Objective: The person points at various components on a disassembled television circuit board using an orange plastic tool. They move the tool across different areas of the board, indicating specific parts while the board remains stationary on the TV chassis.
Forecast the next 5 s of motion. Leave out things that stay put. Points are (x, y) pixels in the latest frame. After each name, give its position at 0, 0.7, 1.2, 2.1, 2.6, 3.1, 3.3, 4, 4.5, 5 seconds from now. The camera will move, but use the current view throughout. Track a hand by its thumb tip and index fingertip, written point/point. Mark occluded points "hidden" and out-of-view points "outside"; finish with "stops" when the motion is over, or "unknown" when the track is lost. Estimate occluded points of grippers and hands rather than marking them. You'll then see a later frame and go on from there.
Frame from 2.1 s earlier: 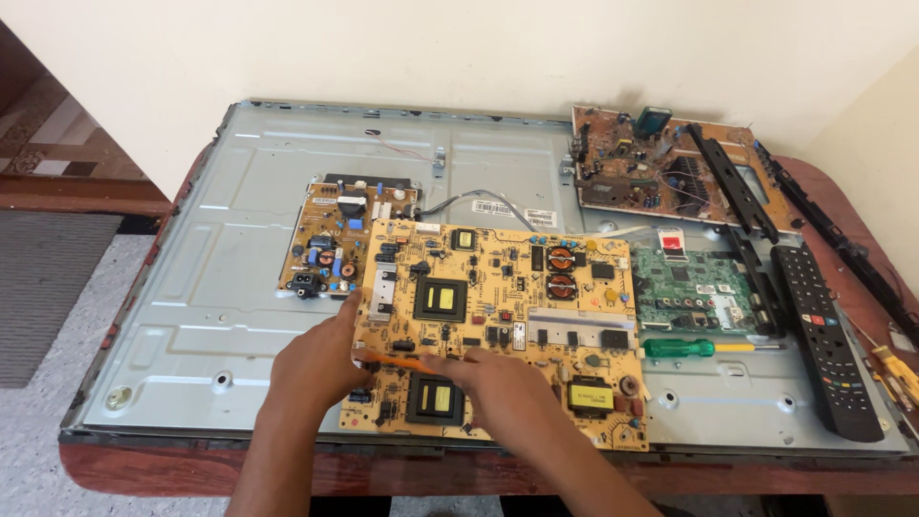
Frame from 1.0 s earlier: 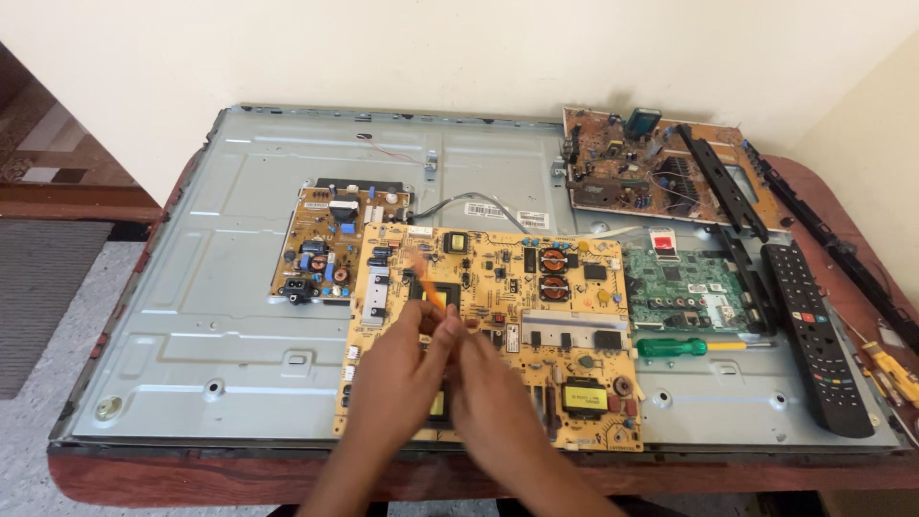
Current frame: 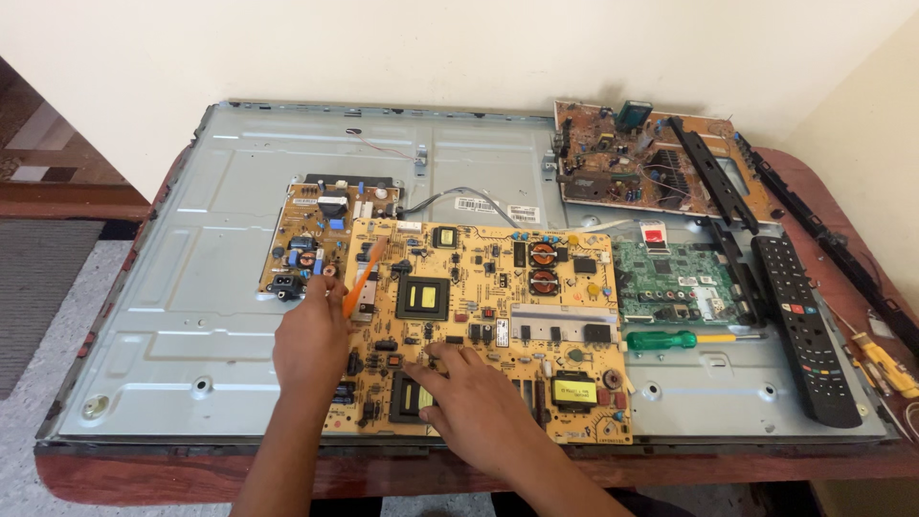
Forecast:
orange plastic toothbrush: (358, 287) (350, 256) (353, 271) (371, 267) (352, 266) (350, 270) (366, 267) (361, 269) (378, 292) (349, 296)
left hand: (339, 287)/(336, 292) (336, 280)/(333, 269) (347, 301)/(337, 269) (355, 302)/(363, 270) (336, 300)/(342, 277) (338, 301)/(341, 276) (350, 301)/(357, 268) (346, 302)/(352, 271) (374, 345)/(366, 310) (336, 328)/(343, 299)

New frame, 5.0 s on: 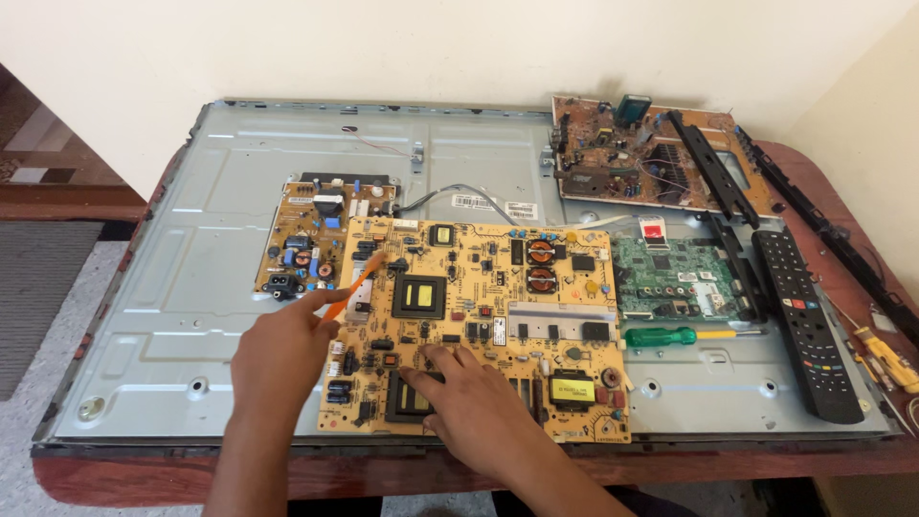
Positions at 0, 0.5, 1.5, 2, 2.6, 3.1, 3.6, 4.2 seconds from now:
orange plastic toothbrush: (346, 294) (361, 310) (349, 333) (339, 334) (352, 317) (356, 308) (369, 295) (348, 322)
left hand: (333, 326)/(340, 297) (356, 346)/(357, 319) (330, 361)/(341, 331) (323, 360)/(330, 335) (335, 345)/(347, 311) (344, 331)/(354, 292) (360, 322)/(366, 282) (326, 348)/(342, 318)

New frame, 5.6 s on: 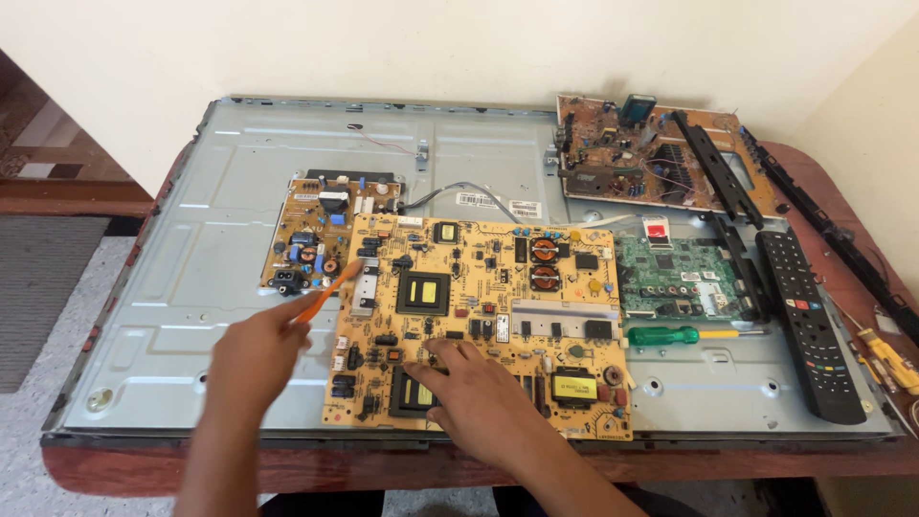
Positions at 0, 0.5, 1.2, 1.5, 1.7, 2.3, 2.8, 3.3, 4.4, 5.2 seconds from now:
orange plastic toothbrush: (317, 302) (322, 320) (319, 322) (312, 293) (339, 280) (350, 289) (343, 292) (347, 295) (352, 312) (422, 287)
left hand: (301, 328)/(308, 297) (301, 347)/(316, 312) (297, 347)/(314, 314) (298, 322)/(305, 289) (333, 304)/(334, 271) (345, 321)/(343, 284) (335, 325)/(338, 281) (339, 333)/(339, 290) (346, 350)/(344, 314) (350, 335)/(336, 310)
right hand: (433, 420)/(410, 365) (433, 419)/(412, 365) (432, 417)/(412, 364) (432, 417)/(412, 363) (432, 417)/(411, 365) (432, 418)/(411, 364) (433, 418)/(410, 364) (433, 418)/(410, 363) (419, 406)/(405, 358) (442, 307)/(429, 285)

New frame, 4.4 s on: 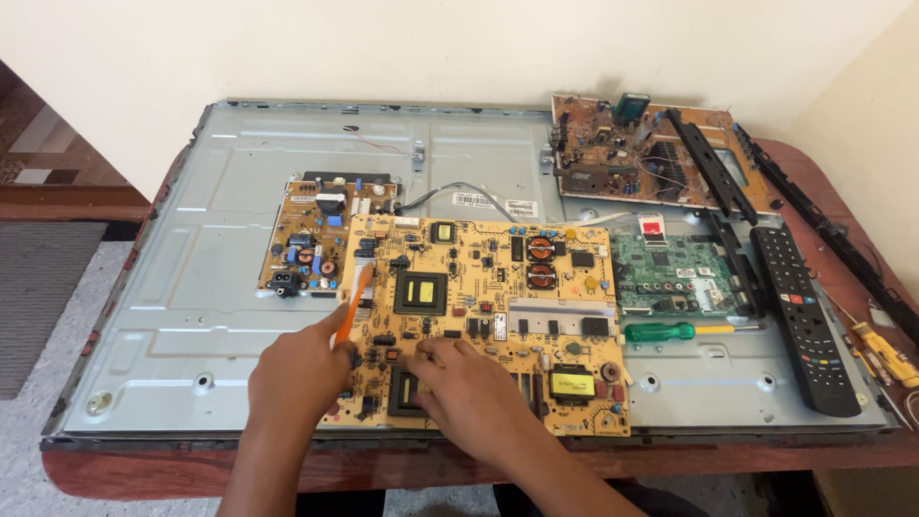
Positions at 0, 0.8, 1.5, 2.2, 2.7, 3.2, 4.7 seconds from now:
orange plastic toothbrush: (350, 312) (420, 287) (409, 316) (412, 281) (426, 272) (416, 267) (479, 292)
left hand: (344, 349)/(342, 314) (348, 334)/(334, 310) (362, 369)/(336, 308) (370, 378)/(338, 308) (369, 376)/(339, 308) (368, 375)/(339, 309) (362, 370)/(342, 311)
right hand: (416, 404)/(402, 358) (439, 307)/(426, 286) (445, 326)/(426, 316) (452, 307)/(421, 283) (460, 313)/(429, 271) (453, 308)/(421, 266) (515, 315)/(483, 289)

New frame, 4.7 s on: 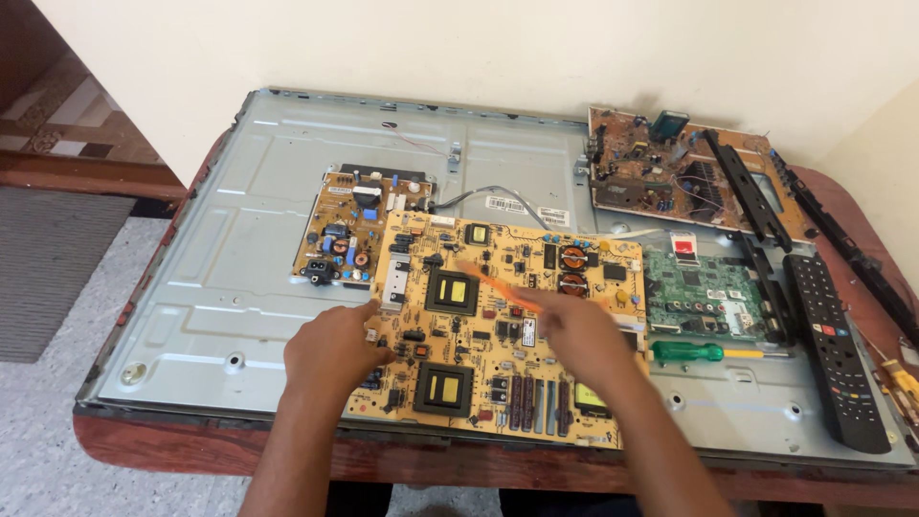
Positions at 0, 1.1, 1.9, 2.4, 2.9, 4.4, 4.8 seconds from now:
orange plastic toothbrush: (511, 294) (498, 263) (434, 314) (432, 313) (446, 307) (459, 337) (451, 328)
left hand: (391, 363)/(373, 305) (390, 352)/(374, 305) (389, 351)/(377, 305) (385, 349)/(374, 304) (387, 349)/(374, 303) (360, 331)/(366, 307) (359, 329)/(365, 304)
right hand: (547, 319)/(515, 292) (542, 308)/(514, 265) (492, 332)/(445, 303) (483, 333)/(442, 307) (499, 340)/(456, 307) (503, 352)/(468, 332) (510, 354)/(460, 321)

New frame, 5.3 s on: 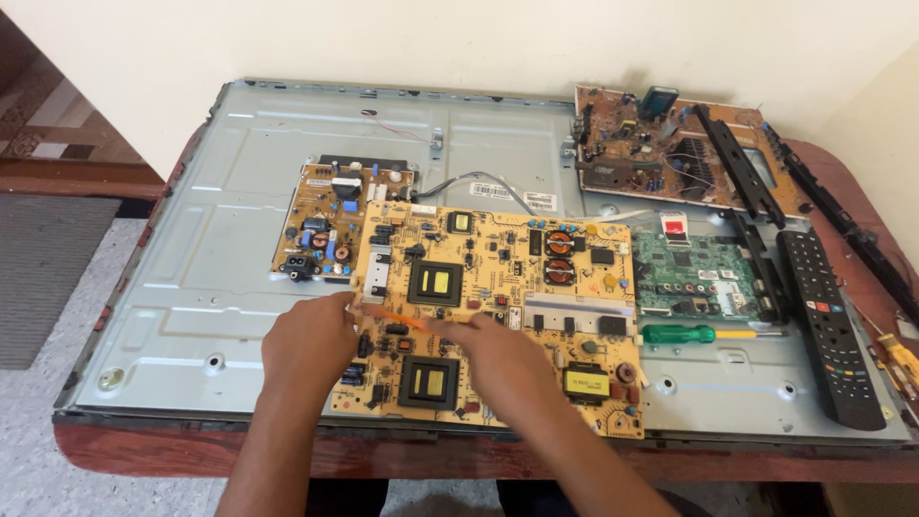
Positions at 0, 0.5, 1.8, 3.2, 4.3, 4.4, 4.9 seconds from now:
orange plastic toothbrush: (412, 322) (425, 353) (417, 343) (428, 353) (391, 395) (413, 390) (437, 379)
right hand: (485, 359)/(436, 323) (499, 369)/(439, 358) (491, 361)/(443, 342) (484, 364)/(445, 348) (462, 397)/(415, 390) (478, 395)/(424, 385) (513, 384)/(459, 371)

